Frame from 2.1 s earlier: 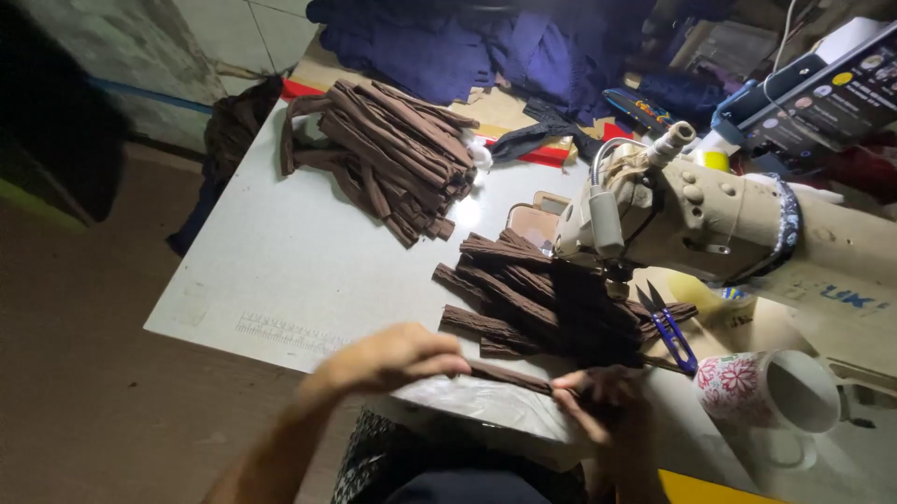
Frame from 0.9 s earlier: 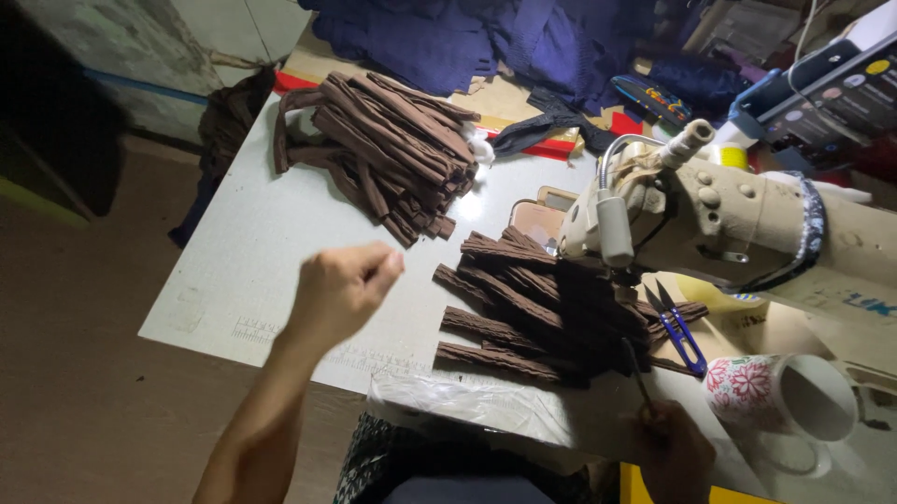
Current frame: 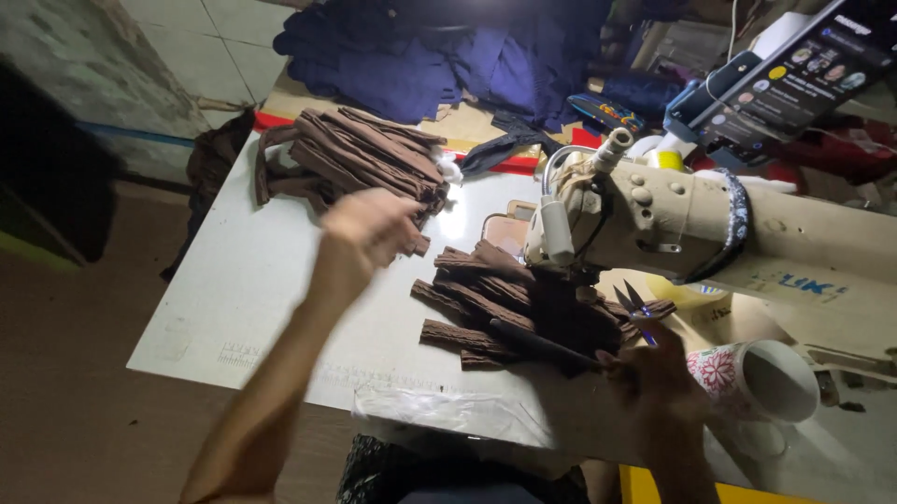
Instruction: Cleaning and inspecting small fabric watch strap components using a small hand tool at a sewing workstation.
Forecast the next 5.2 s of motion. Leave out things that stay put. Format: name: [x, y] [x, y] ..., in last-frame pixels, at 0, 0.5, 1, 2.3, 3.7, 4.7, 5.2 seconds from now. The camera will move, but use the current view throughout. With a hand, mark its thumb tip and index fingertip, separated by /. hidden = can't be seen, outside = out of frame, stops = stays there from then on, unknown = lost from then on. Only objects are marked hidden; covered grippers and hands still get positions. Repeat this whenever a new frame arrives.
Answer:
yellow-handled screwdriver: [550, 420] [569, 427] [546, 394] [538, 388] [569, 395] [582, 409] [568, 417]
brown fabric strip: hidden [353, 223] [389, 330] [406, 365] [426, 369] [428, 396] [427, 386]
left hand: [413, 229]/[418, 207] [358, 218]/[357, 213] [399, 288]/[391, 262] [410, 354]/[421, 350] [432, 354]/[439, 352] [462, 388]/[474, 384] [468, 373]/[492, 366]
right hand: [612, 366]/[619, 358] [575, 416]/[565, 414] [523, 422]/[541, 426] [549, 412]/[542, 386] [599, 410]/[597, 390] [609, 418]/[608, 387] [586, 431]/[587, 401]

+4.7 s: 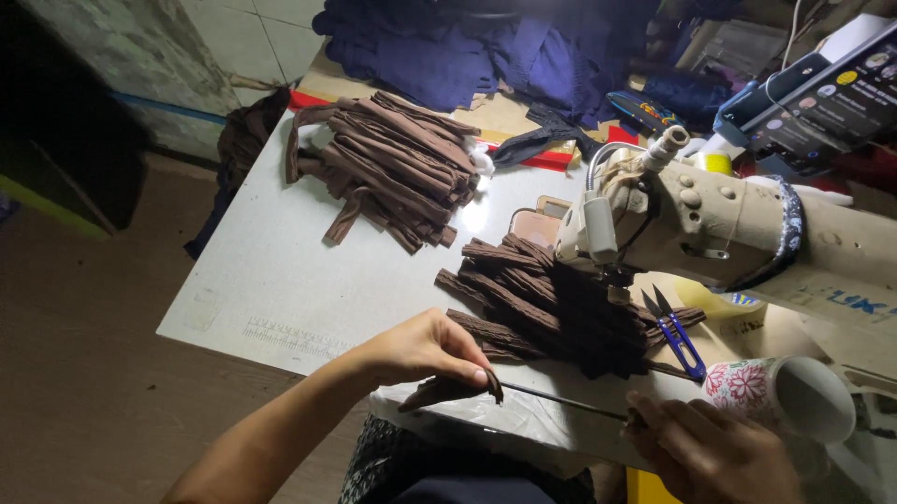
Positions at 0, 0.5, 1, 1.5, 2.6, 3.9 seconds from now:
yellow-handled screwdriver: [605, 413] [589, 419] [570, 418] [545, 393] [521, 384] [520, 388]
brown fabric strip: [451, 388] [451, 377] [482, 377] [471, 304] [490, 292] [488, 326]
left hand: [486, 383]/[497, 379] [495, 368]/[516, 363] [498, 392]/[507, 381] [455, 298]/[497, 303] [506, 322]/[519, 355] [466, 300]/[521, 317]
right hand: [633, 424]/[636, 393] [608, 435]/[611, 405] [586, 438]/[586, 407] [557, 427]/[558, 389] [532, 410]/[517, 413] [530, 415]/[528, 386]

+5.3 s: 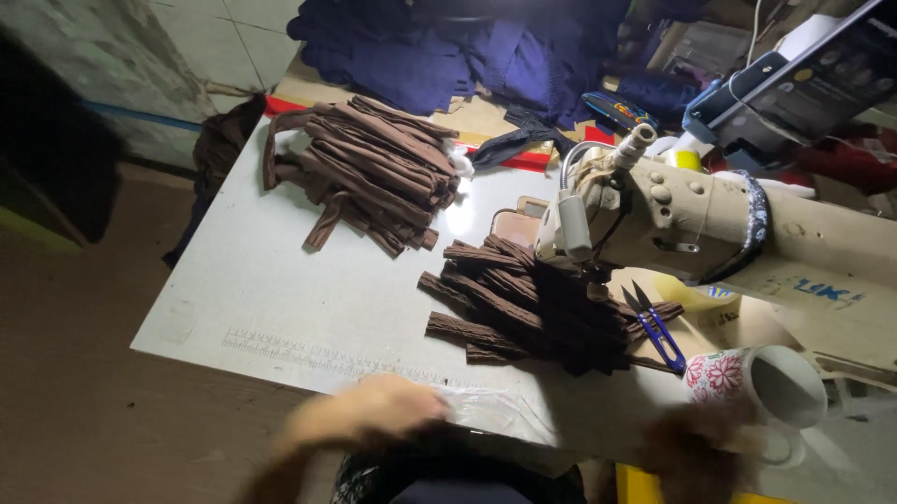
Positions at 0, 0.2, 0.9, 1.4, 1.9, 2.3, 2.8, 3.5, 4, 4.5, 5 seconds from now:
yellow-handled screwdriver: hidden [645, 450] [612, 440] [586, 339] [587, 403] [555, 407] [540, 411] [574, 409] [567, 406] [604, 412] [578, 415]
brown fabric strip: hidden [516, 448] [523, 466] hidden hidden hidden hidden hidden hidden hidden hidden
brown fabric strip: [275, 127] [275, 127] [275, 127] [275, 127] [272, 138] [240, 157] [393, 373] [426, 377] [427, 374] [440, 389] [447, 386]
left hand: [451, 411]/[428, 429] [466, 433]/[459, 441] [507, 481]/[525, 439] [452, 260]/[448, 254] [268, 163]/[247, 151] [248, 159]/[258, 150] [401, 384]/[417, 380] [428, 368]/[438, 369] [435, 370]/[442, 370] [456, 390]/[467, 381] [463, 382]/[490, 368]
right hand: [709, 429]/[710, 434] [570, 476]/[598, 461] [568, 455]/[560, 462] [579, 356]/[606, 343] [550, 415]/[566, 399] [526, 430]/[541, 421] [563, 431]/[549, 414] [594, 424]/[601, 396] [585, 423]/[593, 395] [635, 430]/[635, 402] [598, 432]/[605, 404]

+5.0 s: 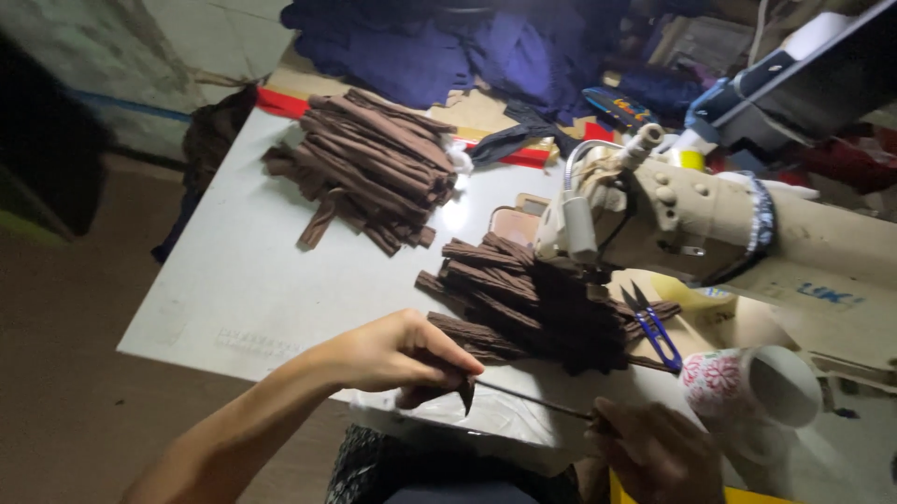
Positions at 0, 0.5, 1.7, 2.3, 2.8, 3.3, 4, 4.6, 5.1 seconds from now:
yellow-handled screwdriver: [575, 413] [587, 414] [539, 388] [527, 385] [517, 383] [500, 390] [540, 426] [681, 452] [607, 442]
brown fabric strip: [443, 386] [483, 388] [482, 302] [513, 294] [503, 309] [457, 307] [373, 317] [530, 459] hidden
left hand: [459, 381]/[486, 366] [509, 385]/[512, 384] [465, 281]/[503, 299] [505, 314]/[533, 353] [495, 311]/[524, 344] [452, 288]/[486, 313] [380, 305]/[403, 333] [460, 436]/[462, 402] [476, 275]/[483, 251]
right hand: [594, 430]/[602, 401] [607, 439]/[612, 407] [551, 428]/[559, 387] [525, 407]/[512, 403] [526, 411]/[522, 376] [516, 417]/[507, 385] [523, 465]/[528, 431] [601, 476]/[629, 471] [591, 350]/[626, 345]

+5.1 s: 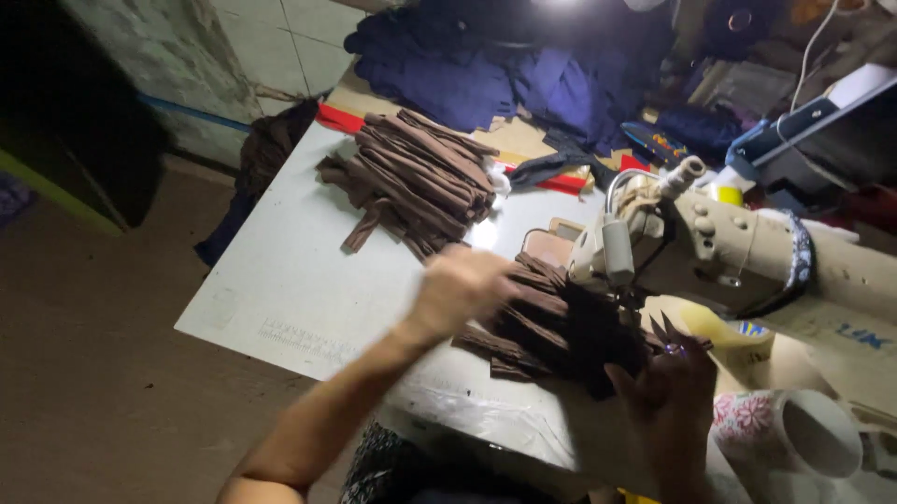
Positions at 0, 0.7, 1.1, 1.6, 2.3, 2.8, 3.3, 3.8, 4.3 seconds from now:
yellow-handled screwdriver: [626, 463] [552, 449] [540, 454] [540, 452] [571, 423] [569, 417] [573, 419] [586, 419] [588, 412]
brown fabric strip: [366, 224] [429, 336] [423, 328] [412, 325] [446, 356] [450, 367] [454, 371] [442, 384] [450, 376]
left hand: [506, 287]/[515, 265] [413, 328]/[440, 295] [433, 339]/[426, 309] [414, 337]/[413, 323] [445, 353]/[461, 345] [455, 352]/[471, 355] [460, 355]/[476, 356] [460, 374]/[466, 372] [483, 396]/[494, 383]
right hand: [615, 371]/[650, 368] [516, 471]/[542, 476] [508, 478]/[512, 473] [517, 481]/[531, 476] [586, 443]/[590, 407] [580, 435]/[588, 402] [582, 438]/[593, 404] [597, 429]/[615, 397] [599, 427]/[609, 392]

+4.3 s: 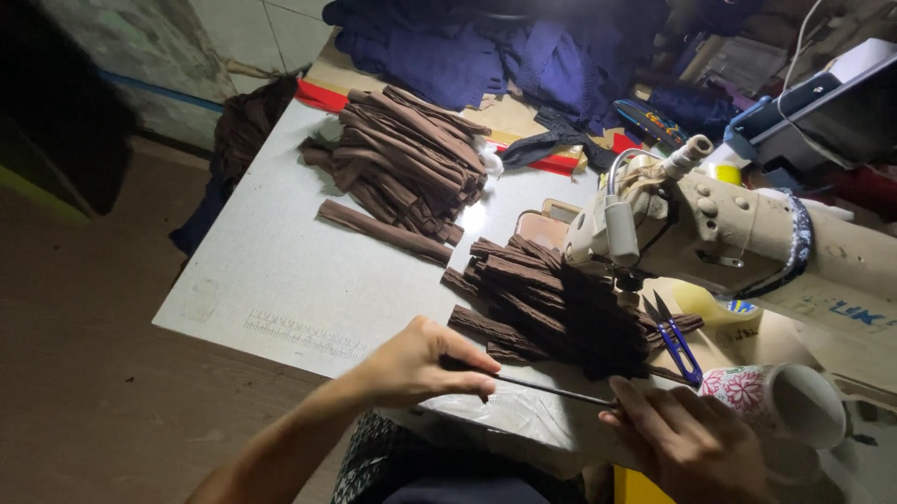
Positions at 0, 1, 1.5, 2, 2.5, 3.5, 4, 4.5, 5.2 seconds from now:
yellow-handled screwdriver: [596, 400] [592, 403] [584, 384] [536, 387] [530, 389] [523, 401] [527, 398] [528, 399] [544, 427]
brown fabric strip: [455, 368] [479, 362] [502, 296] [486, 276] [483, 260] [504, 306] [510, 317] [506, 315] [378, 287]
left hand: [491, 388]/[501, 374] [483, 360]/[498, 352] [506, 284]/[501, 275] [482, 275]/[512, 289] [492, 288]/[524, 292] [502, 311]/[539, 343] [504, 324]/[531, 353] [492, 303]/[530, 331] [389, 293]/[406, 302]
right hand: [606, 415]/[617, 381] [600, 424]/[613, 385] [587, 412]/[592, 379] [547, 429]/[549, 379] [539, 427]/[530, 386] [533, 433]/[516, 396] [536, 429]/[516, 396] [539, 436]/[521, 399] [531, 464]/[537, 429]

